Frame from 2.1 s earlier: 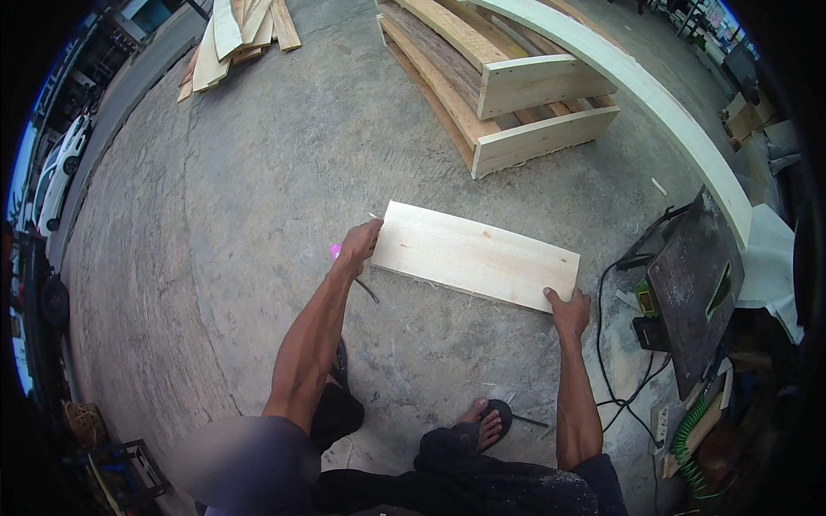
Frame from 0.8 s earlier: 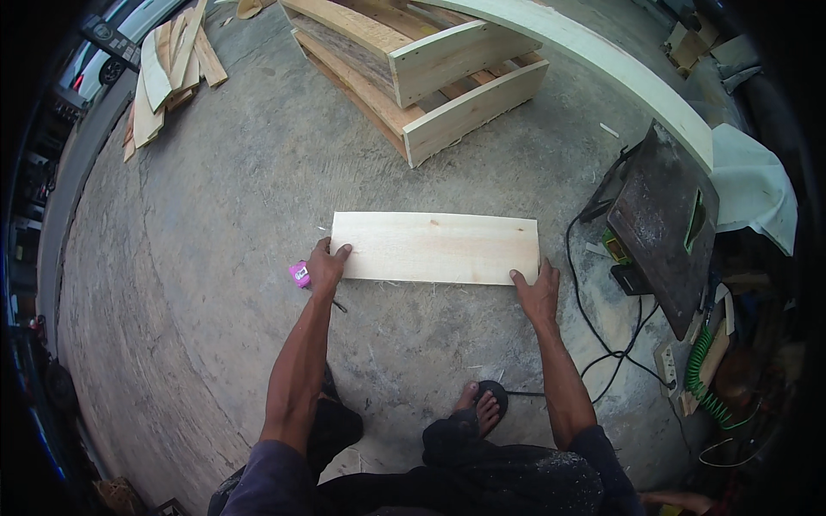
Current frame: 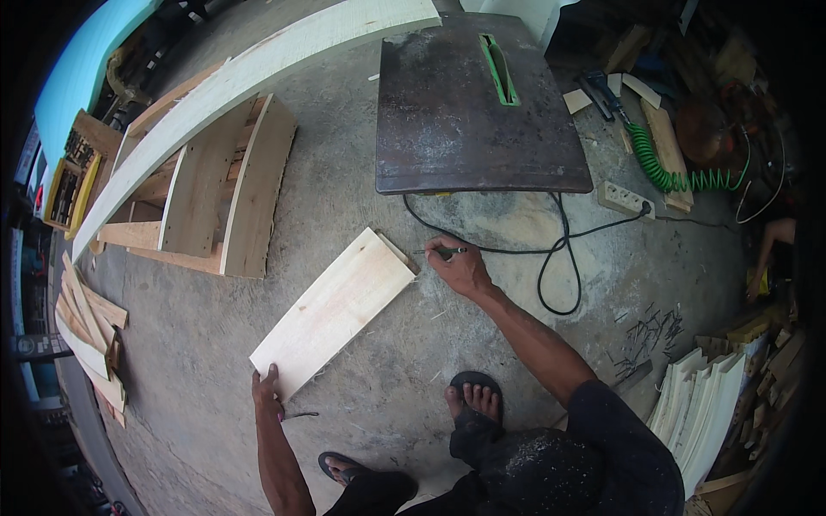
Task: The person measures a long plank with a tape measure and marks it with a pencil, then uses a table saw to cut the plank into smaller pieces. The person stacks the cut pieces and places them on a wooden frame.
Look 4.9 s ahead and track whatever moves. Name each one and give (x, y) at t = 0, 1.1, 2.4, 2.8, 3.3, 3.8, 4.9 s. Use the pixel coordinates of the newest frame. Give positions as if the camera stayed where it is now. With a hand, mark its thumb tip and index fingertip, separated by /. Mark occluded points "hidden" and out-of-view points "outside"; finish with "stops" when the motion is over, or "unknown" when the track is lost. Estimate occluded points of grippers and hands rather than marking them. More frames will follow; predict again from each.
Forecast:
short pale plank with square edges: (333, 311) (330, 317) (347, 327) (565, 354) (602, 421) (629, 414) (629, 414)
short pale plank with bark edge: (400, 255) (400, 255) (400, 255) (400, 255) (329, 317) (347, 327) (416, 181)
black pencil: (441, 250) (416, 222) (441, 289) (673, 326) (630, 335) (580, 343) hidden
left hand: (274, 366)/(261, 367) (271, 370)/(259, 368) (264, 358)/(258, 361) (476, 366)/(452, 351) (360, 286)/(341, 269) (333, 323)/(307, 327) (388, 116)/(365, 114)
right hand: (431, 256)/(432, 251) (398, 231)/(402, 236) (429, 289)/(451, 278) (653, 316)/(662, 322) (681, 411)/(685, 417) (523, 312)/(533, 295) (469, 243)/(482, 199)

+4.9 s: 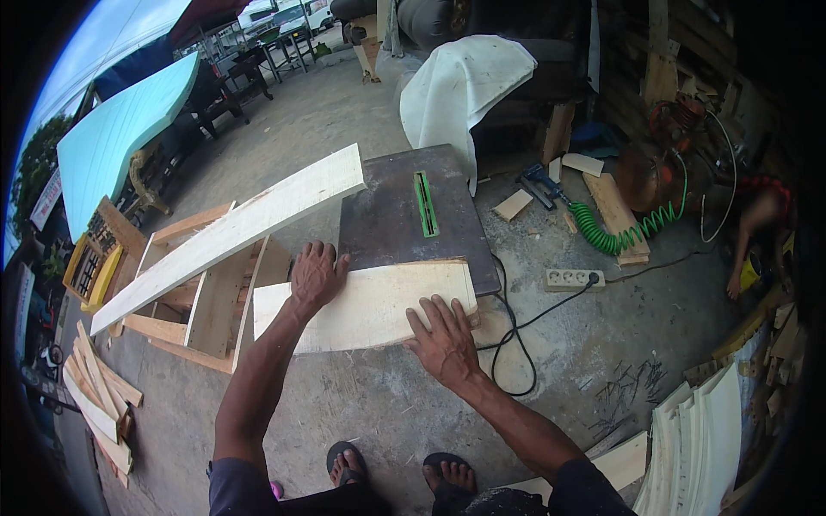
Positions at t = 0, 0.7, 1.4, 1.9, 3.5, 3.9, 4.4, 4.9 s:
short pale plank with bark edge: (366, 306) (347, 286) (345, 271) (350, 273) (342, 259) (344, 251) (340, 245) (344, 239)
left hand: (343, 259)/(329, 257) (263, 278)/(266, 287) (261, 266)/(261, 280) (262, 263)/(260, 275) (265, 253)/(260, 264) (269, 246)/(263, 255) (269, 242)/(257, 237) (270, 237)/(261, 227)
right hand: (408, 348)/(412, 314) (373, 320)/(382, 283) (370, 301)/(377, 268) unknown

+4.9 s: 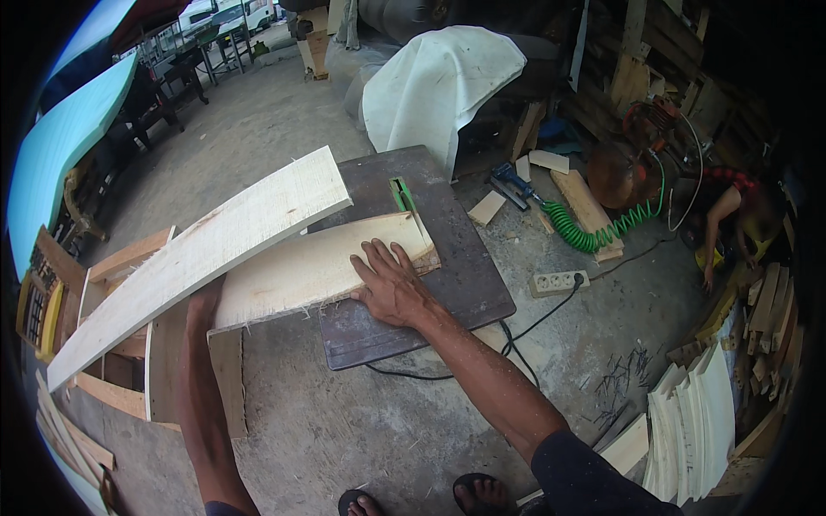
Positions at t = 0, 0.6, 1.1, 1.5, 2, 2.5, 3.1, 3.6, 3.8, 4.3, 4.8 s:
short pale plank with bark edge: (323, 270) (320, 262) (311, 256) (291, 255) (334, 374) (490, 464) (609, 506) (591, 488) (585, 488) (590, 495) (585, 477)
left hand: (222, 267)/(209, 255) (220, 266)/(209, 254) (213, 271)/(203, 255) (215, 274)/(203, 258) (210, 364)/(222, 362) (366, 436)/(367, 435) (577, 462)/(573, 444) (510, 484)/(499, 476) (516, 491)/(497, 485) (537, 501)/(515, 507) (505, 512)/(484, 514)
right hand: (356, 292)/(358, 254) (355, 283)/(356, 246) (350, 276)/(350, 239) (346, 267)/(342, 241) (394, 416)/(388, 383) (571, 451)/(581, 445) outside (659, 471)/(655, 475) (652, 474)/(655, 472) (596, 508)/(580, 511) (595, 489)/(592, 489)

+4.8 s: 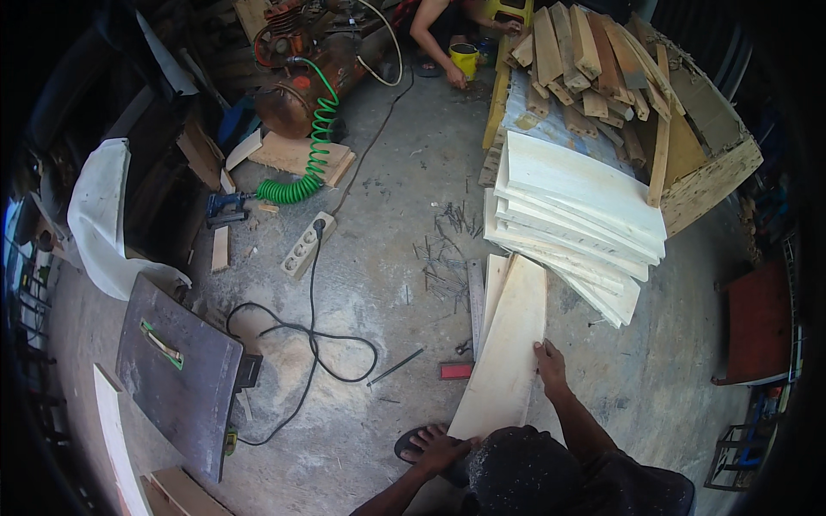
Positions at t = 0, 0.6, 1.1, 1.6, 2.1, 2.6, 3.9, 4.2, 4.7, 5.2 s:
short pale plank with square edges: (493, 297) (468, 290) (351, 310) (290, 466) outside outside outside stops
short pale plank with bark edge: (506, 353) (476, 359) (400, 364) (342, 477) outside outside outside stops
left hand: (471, 438)/(464, 449) (433, 408)/(426, 408) (387, 420)/(382, 421) (366, 507)/(366, 493) outside outside outside outside outside outside
right hand: (533, 347)/(537, 343) (507, 354)/(499, 342) (427, 356)/(423, 336) (367, 456)/(362, 455) (312, 500)/(300, 481) (244, 434)/(244, 413) (143, 470)/(130, 476) outside outside/(183, 509) (258, 509)/(267, 482)

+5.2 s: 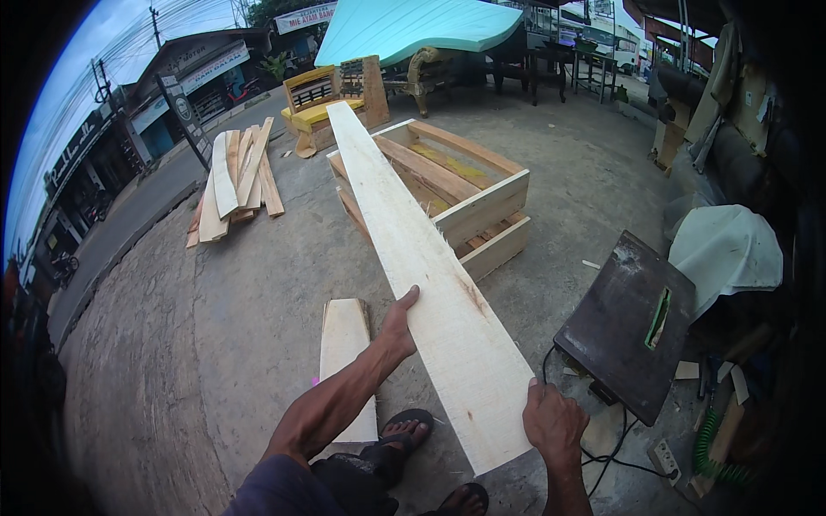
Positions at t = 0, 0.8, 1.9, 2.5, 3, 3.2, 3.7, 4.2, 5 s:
long pale plank: (419, 264) (253, 207) (253, 180) stops
slatted wooden frame: (432, 178) (432, 178) (432, 178) (432, 178) (432, 178) (432, 178) (432, 178) (407, 171) (370, 107)
left hand: (419, 292)/(438, 288) (232, 251)/(221, 243) (465, 382)/(464, 376) (455, 391)/(456, 385) (250, 490)/(253, 498) (217, 507)/(206, 508) (346, 185)/(355, 204) (194, 360)/(205, 375) (344, 127)/(347, 139)
right hand: (533, 386)/(547, 403) (326, 264)/(333, 283) (500, 494)/(499, 487) (496, 443)/(495, 437) (443, 315)/(445, 321) (362, 231)/(369, 243) (499, 172)/(508, 192) (418, 51)/(421, 62) (441, 125)/(443, 134)

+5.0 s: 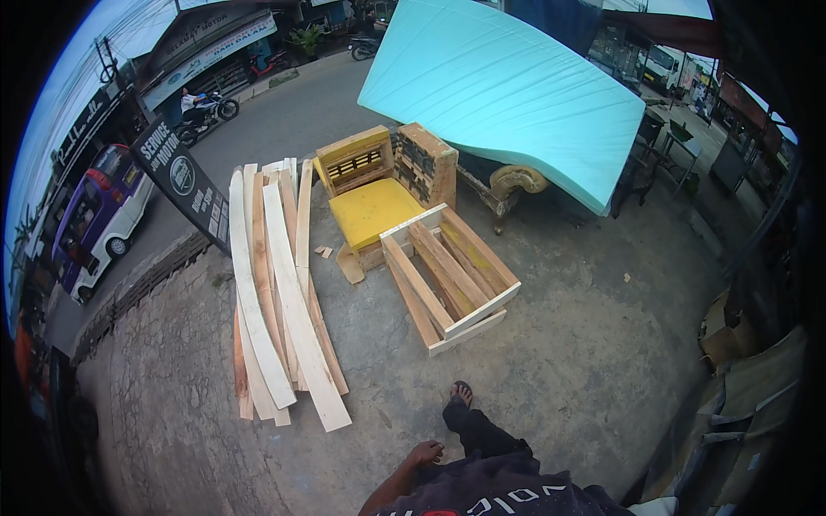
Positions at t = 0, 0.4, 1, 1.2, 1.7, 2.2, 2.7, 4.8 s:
left hand: (441, 444)/(442, 447) (365, 396)/(368, 398) (424, 387)/(413, 387) (425, 389)/(413, 387) (419, 381)/(409, 383) (413, 387)/(402, 390) (411, 371)/(398, 370) outside
right hand: (528, 475)/(526, 477) (565, 307)/(562, 308) (478, 292)/(486, 292) (477, 282)/(488, 290) (465, 299)/(476, 308) (453, 301)/(464, 310) (450, 299)/(461, 303) outside

